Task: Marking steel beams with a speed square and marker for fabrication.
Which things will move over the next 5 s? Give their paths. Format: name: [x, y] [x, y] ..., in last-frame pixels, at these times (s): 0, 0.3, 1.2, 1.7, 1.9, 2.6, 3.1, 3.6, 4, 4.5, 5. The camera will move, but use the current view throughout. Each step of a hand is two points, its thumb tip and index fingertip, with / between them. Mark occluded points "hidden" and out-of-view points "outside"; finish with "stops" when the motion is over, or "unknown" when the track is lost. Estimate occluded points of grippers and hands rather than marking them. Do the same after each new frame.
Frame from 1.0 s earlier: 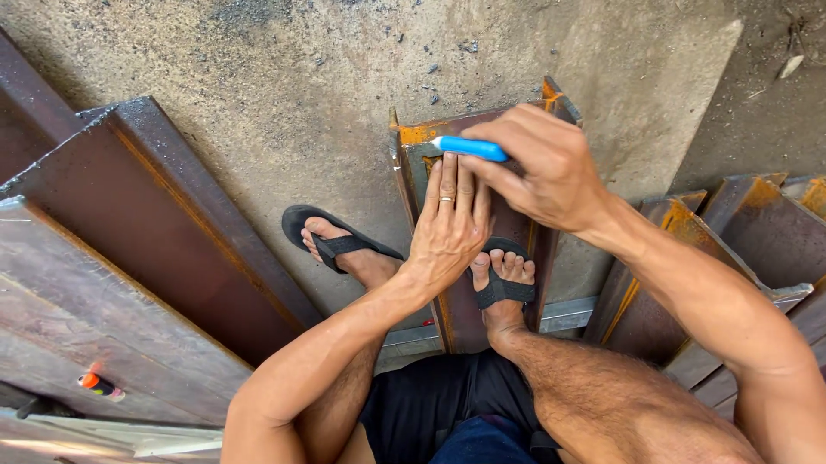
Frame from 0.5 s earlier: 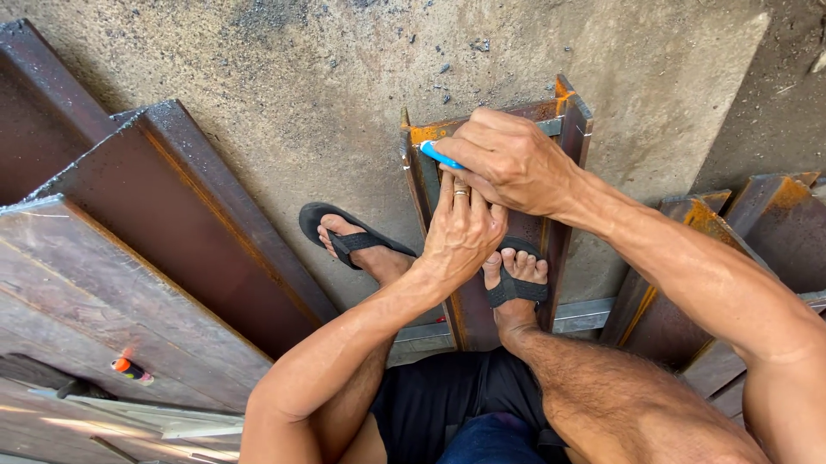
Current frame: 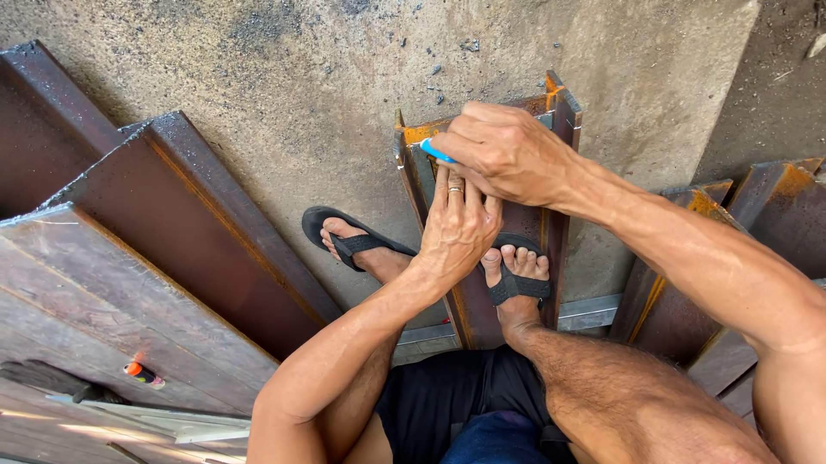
blue paint marker with white tip: [439, 152] [481, 142] [553, 124] [639, 155] [682, 199] [761, 307] [715, 294] [640, 297] [584, 283] outside outside
L-shaped steel try square: [425, 165] [434, 149] [432, 142] [446, 144] [482, 130] [245, 453] [78, 428] [163, 285] [142, 348] stops
left hand: [490, 198]/[487, 172] [489, 192]/[488, 171] [480, 195]/[481, 175] [475, 157]/[478, 157] [467, 139]/[470, 145] [300, 403]/[297, 408] outside [130, 317]/[126, 301] [104, 365]/[78, 357] outside outside
right hand: [438, 161]/[436, 148] [481, 151]/[484, 143] [549, 122]/[576, 128] [618, 160]/[622, 141] [668, 205]/[669, 178] [789, 290]/[745, 279] [695, 273]/[679, 272] [611, 272]/[605, 268] [564, 277]/[556, 243] [441, 452]/[459, 443] outside/[531, 460]

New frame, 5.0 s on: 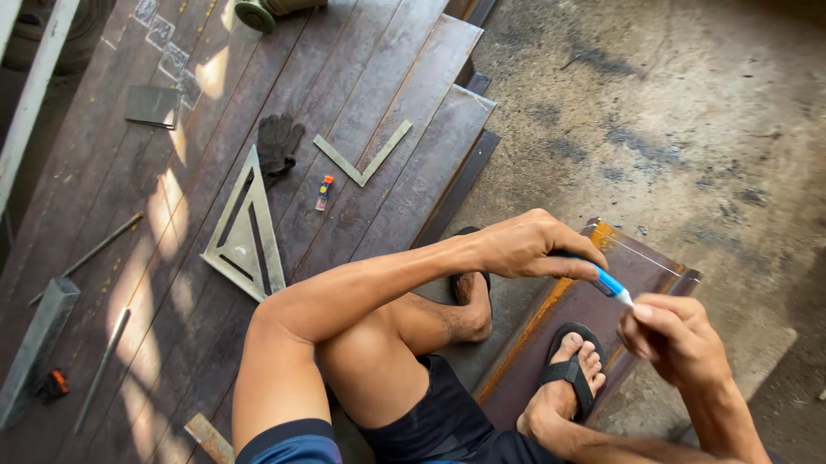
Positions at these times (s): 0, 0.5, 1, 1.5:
blue paint marker with white tip: [603, 280] [362, 103] [343, 96] [343, 96]
left hand: [591, 269]/[603, 265] [369, 103]/[362, 91] [355, 282]/[365, 295] [174, 312]/[200, 337]
right hand: [638, 309]/[638, 340] [738, 228]/[718, 221] unknown

